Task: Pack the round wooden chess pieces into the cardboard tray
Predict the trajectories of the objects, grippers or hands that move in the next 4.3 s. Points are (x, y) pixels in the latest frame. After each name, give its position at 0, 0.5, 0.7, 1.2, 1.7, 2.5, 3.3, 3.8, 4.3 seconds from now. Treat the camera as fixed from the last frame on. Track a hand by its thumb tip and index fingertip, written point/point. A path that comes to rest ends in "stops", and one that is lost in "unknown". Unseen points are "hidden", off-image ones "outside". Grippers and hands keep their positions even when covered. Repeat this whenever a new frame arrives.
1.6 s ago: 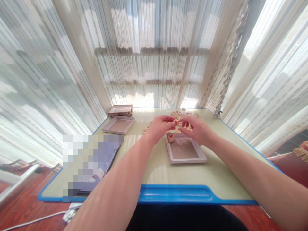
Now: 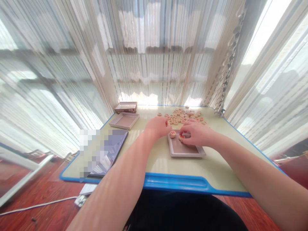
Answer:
round wooden chess piece: (181, 138) (181, 138) (180, 140) (176, 142) (174, 141) (174, 141) (174, 141) (173, 139) (172, 139)
right hand: (182, 139)/(182, 137) (181, 139)/(182, 139) (181, 141)/(179, 137) (180, 143)/(179, 143) (176, 134)/(171, 129) (174, 134)/(172, 135) (178, 136)/(178, 139) (175, 141)/(177, 142) (178, 139)/(179, 141)

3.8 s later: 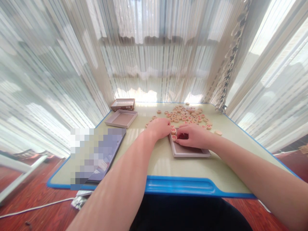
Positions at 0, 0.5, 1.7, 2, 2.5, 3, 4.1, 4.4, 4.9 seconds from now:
left hand: (167, 128)/(168, 131) (167, 127)/(168, 130) (159, 122)/(163, 116) (158, 121)/(164, 116) (157, 115)/(161, 111) (160, 120)/(165, 118) (163, 128)/(165, 126) (158, 126)/(161, 124) (161, 129)/(162, 128)
right hand: (177, 140)/(179, 141) (180, 137)/(181, 139) (182, 129)/(177, 125) (182, 126)/(177, 124) (193, 113)/(195, 116) (191, 118)/(191, 119) (187, 130)/(178, 129) (184, 130)/(177, 128) (181, 130)/(176, 126)

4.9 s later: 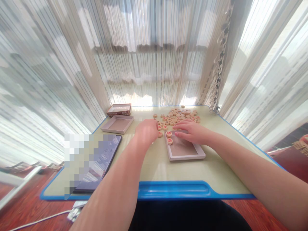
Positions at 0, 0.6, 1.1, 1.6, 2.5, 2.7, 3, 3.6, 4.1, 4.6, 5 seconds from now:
round wooden chess piece: (159, 127) (159, 127) (160, 126) (165, 119) (175, 122) (178, 123) (178, 123) (172, 139) stops
left hand: (157, 133)/(158, 132) (156, 128)/(161, 127) (161, 127)/(159, 128) (167, 125)/(168, 117) (176, 122)/(172, 119) (178, 123)/(174, 117) (178, 123)/(175, 118) (160, 126)/(163, 126) (162, 126)/(164, 127) stops
right hand: (177, 134)/(172, 130) (181, 125)/(176, 118) (192, 117)/(184, 117) (184, 121)/(180, 119) (178, 124)/(174, 120) (178, 126)/(176, 121) (179, 127)/(176, 121) (173, 142)/(169, 137) (172, 143)/(170, 140) (172, 142)/(171, 142) (172, 143)/(168, 137)

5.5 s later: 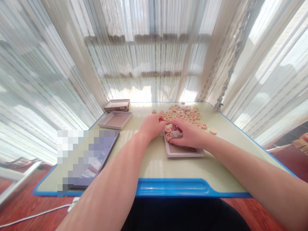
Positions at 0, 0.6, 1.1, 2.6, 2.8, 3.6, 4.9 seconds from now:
round wooden chess piece: hidden hidden hidden (188, 121) (188, 120) (176, 138) (169, 143)
left hand: (162, 123)/(164, 124) (161, 123)/(164, 125) (161, 124)/(163, 126) (166, 129)/(163, 132) (164, 128)/(161, 131) (164, 126)/(161, 129) (163, 125)/(160, 129)
right hand: (173, 140)/(167, 125) (184, 118)/(179, 119) (183, 120)/(179, 121) (186, 120)/(185, 121) (186, 121)/(187, 121) (178, 140)/(176, 140) (172, 144)/(170, 145)

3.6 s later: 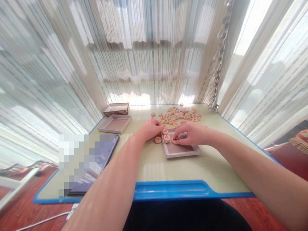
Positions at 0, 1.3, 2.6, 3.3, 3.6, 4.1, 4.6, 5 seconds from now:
round wooden chess piece: (175, 141) (168, 146) stops
left hand: (163, 129)/(160, 132) (162, 128)/(159, 132) (161, 127)/(160, 132) (163, 129)/(161, 132) (163, 129)/(161, 131) (162, 128)/(161, 130) (154, 123)/(156, 123) (154, 125)/(157, 124)
right hand: (177, 142)/(175, 143) (171, 147)/(170, 148) (187, 122)/(182, 124) (195, 112)/(189, 112) (191, 116)/(189, 119) (195, 120)/(191, 119) (194, 122)/(198, 121) (195, 122)/(197, 120)

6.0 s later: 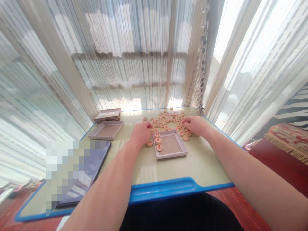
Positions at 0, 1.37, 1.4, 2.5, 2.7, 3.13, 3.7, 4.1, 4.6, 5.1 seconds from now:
round wooden chess piece: hidden hidden hidden hidden (170, 127) (170, 129) (168, 146) (160, 147) stops
left hand: (147, 129)/(152, 128) (159, 124)/(160, 129) (159, 124)/(160, 129) (150, 117)/(154, 122) (147, 120)/(150, 122) (147, 124)/(150, 124) (151, 124)/(154, 126) (152, 125)/(155, 127) stops
right hand: (187, 124)/(182, 125) (174, 124)/(170, 125) (174, 124)/(170, 125) (172, 124)/(170, 129) (172, 124)/(170, 128) (173, 129)/(168, 130) (171, 148)/(168, 148) (166, 147)/(164, 143) (161, 149)/(160, 147) (161, 147)/(160, 145)

